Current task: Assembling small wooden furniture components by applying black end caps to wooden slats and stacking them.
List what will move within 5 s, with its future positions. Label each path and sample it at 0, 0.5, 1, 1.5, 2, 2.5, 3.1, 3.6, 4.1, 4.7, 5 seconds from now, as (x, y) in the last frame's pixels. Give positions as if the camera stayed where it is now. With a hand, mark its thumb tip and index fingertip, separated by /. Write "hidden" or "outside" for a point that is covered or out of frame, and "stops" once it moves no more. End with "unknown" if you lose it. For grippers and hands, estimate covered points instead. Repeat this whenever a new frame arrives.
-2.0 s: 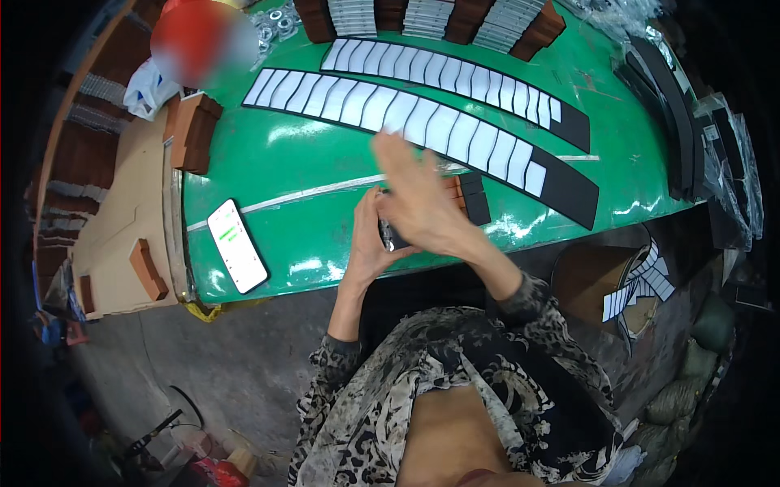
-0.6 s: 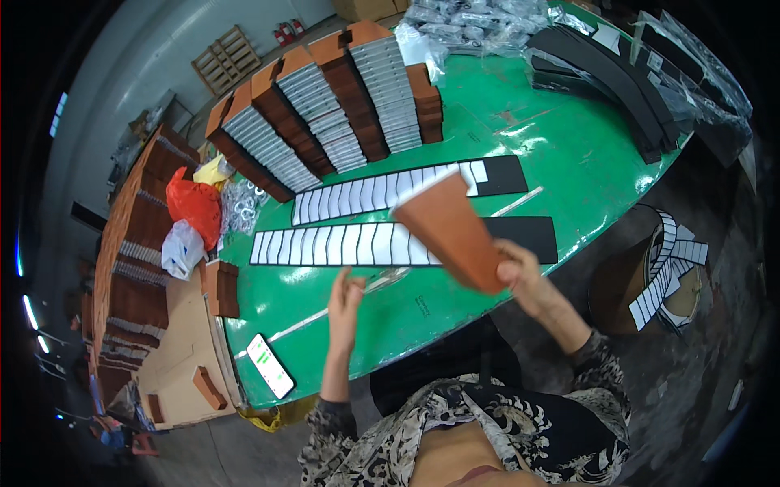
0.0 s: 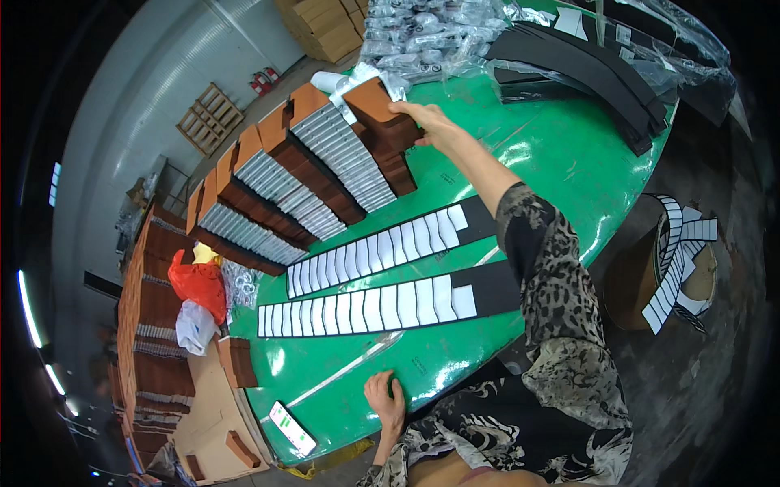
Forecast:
bundle of brown wooden slats with black pads: (380, 116) (366, 117) (371, 119) (368, 153) stops
bundle of brown wooden slats: (238, 362) (238, 362) (238, 362) (238, 362) (236, 359) (242, 352) (254, 364) (263, 379) (383, 382) stops
left hand: (396, 381)/(391, 373) (396, 383)/(394, 375) (401, 380)/(399, 373) (399, 377)/(395, 369) (258, 377)/(233, 376) (264, 370)/(233, 374) (275, 387)/(241, 384) (279, 402)/(253, 400) (385, 418)/(355, 393) (396, 416)/(349, 388) (396, 414)/(354, 397)
right hand: (390, 109)/(406, 114) (367, 109)/(389, 115) (374, 114)/(401, 118) (430, 109)/(428, 117) (494, 239)/(487, 230) (474, 291)/(469, 286) (265, 338)/(277, 334) (264, 346)/(268, 342) (418, 376)/(398, 335) (424, 383)/(381, 339) (413, 371)/(377, 330)

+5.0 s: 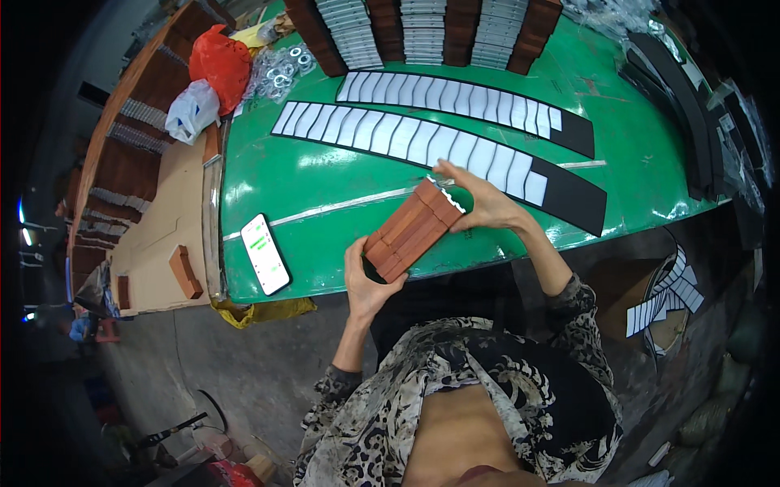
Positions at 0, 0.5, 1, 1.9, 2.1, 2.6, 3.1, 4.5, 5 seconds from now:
bundle of brown wooden slats: (412, 230) (430, 220) (435, 225) (445, 231) (445, 232) (443, 236) stops
small black adhesive pad: hidden hidden hidden (537, 164) (538, 163) (538, 180) (482, 180) (472, 180) (472, 180)
left hand: (402, 276)/(365, 237) (463, 301)/(424, 258) (412, 257)/(378, 196) (427, 257)/(389, 192) (426, 256)/(391, 195) (417, 261)/(395, 206) (476, 238)/(466, 204) (488, 243)/(462, 202) unknown
right hand: (453, 233)/(441, 169) (426, 252)/(452, 193) (443, 249)/(426, 192) (543, 179)/(542, 171) (545, 179)/(543, 172) (543, 180)/(532, 182) (492, 197)/(486, 182) stops

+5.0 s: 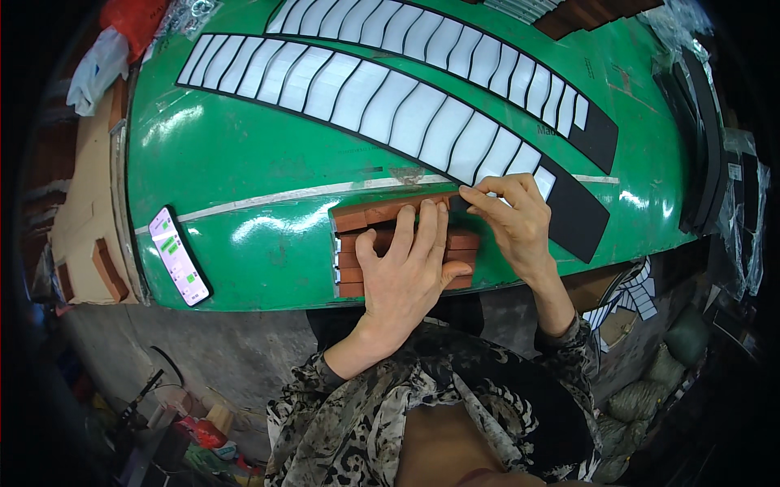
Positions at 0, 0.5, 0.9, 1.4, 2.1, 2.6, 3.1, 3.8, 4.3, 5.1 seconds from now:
small black adhesive pad: hidden hidden hidden hidden (551, 166) (549, 153) (497, 245) (462, 245) stops
right hand: (474, 209)/(468, 189) (471, 208)/(467, 189) (471, 208)/(467, 189) (467, 206)/(469, 181) (542, 172)/(550, 160) (554, 157)/(554, 148) (499, 245)/(489, 228) (473, 249)/(472, 231) (471, 247)/(470, 229) (476, 249)/(479, 224)

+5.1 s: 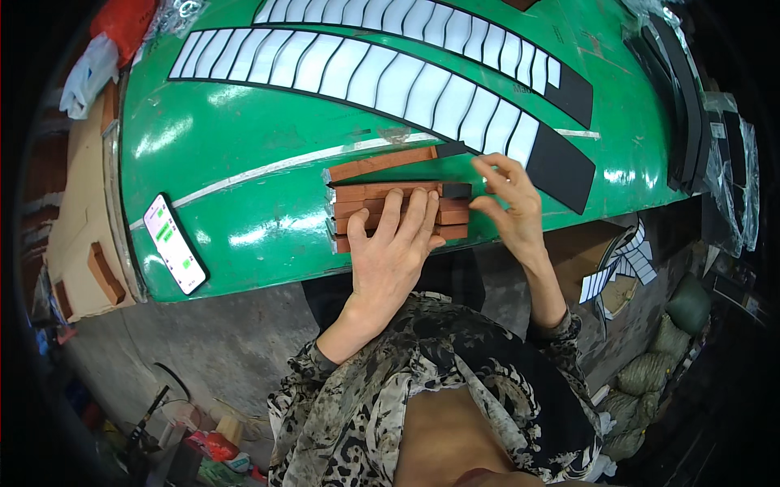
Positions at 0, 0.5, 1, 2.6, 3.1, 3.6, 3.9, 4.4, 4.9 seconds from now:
bundle of brown wooden slats: (401, 217) (396, 213) (397, 214) (394, 205) stops
long white backing sheet with black pads: (395, 84) (395, 84) (395, 84) (395, 84) (405, 84) (406, 83) (406, 91) (407, 94) (404, 103)
small black adhesive pad: hidden hidden hidden hidden hidden hidden hidden (532, 173) (546, 183)
left hand: (429, 245)/(430, 199) (442, 241)/(449, 192) (426, 247)/(437, 204) (411, 229)/(423, 203) (414, 228)/(424, 202) (414, 228)/(425, 202) (415, 228)/(428, 201) (408, 227)/(421, 200) (410, 227)/(422, 198)
right hand: (468, 202)/(468, 176) (488, 202)/(480, 181) (553, 111)/(554, 98) (521, 187)/(535, 169) (523, 189)/(527, 167) (523, 193)/(526, 169) (525, 192)/(531, 171) (523, 187)/(531, 173) (521, 188)/(543, 167)

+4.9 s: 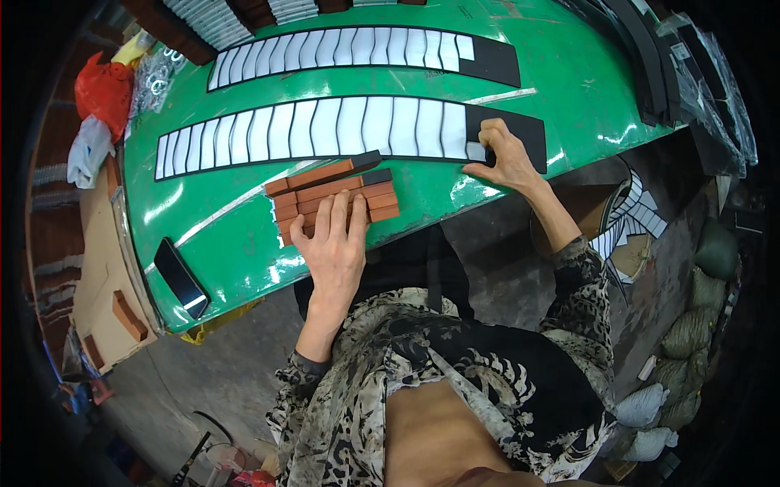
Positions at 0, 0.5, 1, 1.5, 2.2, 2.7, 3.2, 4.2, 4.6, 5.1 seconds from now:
small black adhesive pad: (489, 155) (481, 143) (449, 170) (461, 168) (437, 218) (422, 213) (423, 214) (424, 215) (427, 211) (421, 197)
small black adhesive pad: hidden hidden hidden (466, 160) (482, 133) (500, 112) (510, 117) (523, 111) (491, 128) (442, 156)
left hand: (361, 228)/(357, 198) (360, 231)/(357, 197) (439, 190)/(430, 161) (450, 171)/(448, 167) (427, 226)/(428, 222) (416, 221)/(419, 219) unknown
right hand: (467, 167)/(480, 140) (473, 157)/(487, 134) (446, 183)/(455, 148) (474, 162)/(472, 134) (478, 132)/(481, 126) (501, 125)/(506, 106) (503, 130)/(508, 114) (516, 126)/(526, 116) (474, 173)/(466, 155) (421, 222)/(435, 198)

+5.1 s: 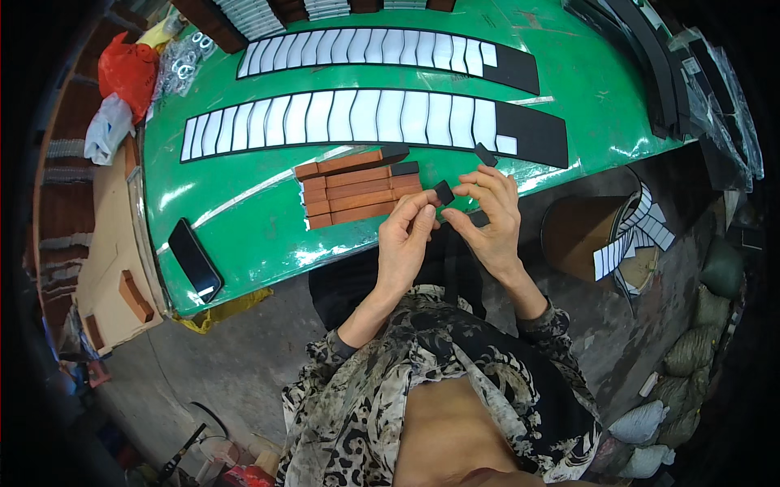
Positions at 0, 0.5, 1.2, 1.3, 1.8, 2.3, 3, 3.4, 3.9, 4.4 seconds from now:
bundle of brown wooden slats: (362, 194) (362, 194) (362, 194) (362, 194) (363, 194) (366, 203) (369, 209) stops
small black adhesive pad: (444, 192) (455, 199) (454, 199) (453, 194) (496, 160) (430, 188) (413, 191) stops
left hand: (432, 208)/(437, 197) (432, 227)/(448, 209) (444, 245)/(439, 199) (450, 247)/(434, 196) (380, 229)/(373, 196) (397, 231)/(392, 200) (395, 229)/(395, 207) stops
right hand: (443, 216)/(457, 194) (452, 215)/(456, 197) (446, 208)/(455, 195) (445, 204)/(453, 191) (495, 167)/(491, 147) (436, 199)/(432, 181) (426, 201)/(416, 185) (427, 201)/(416, 185) unknown

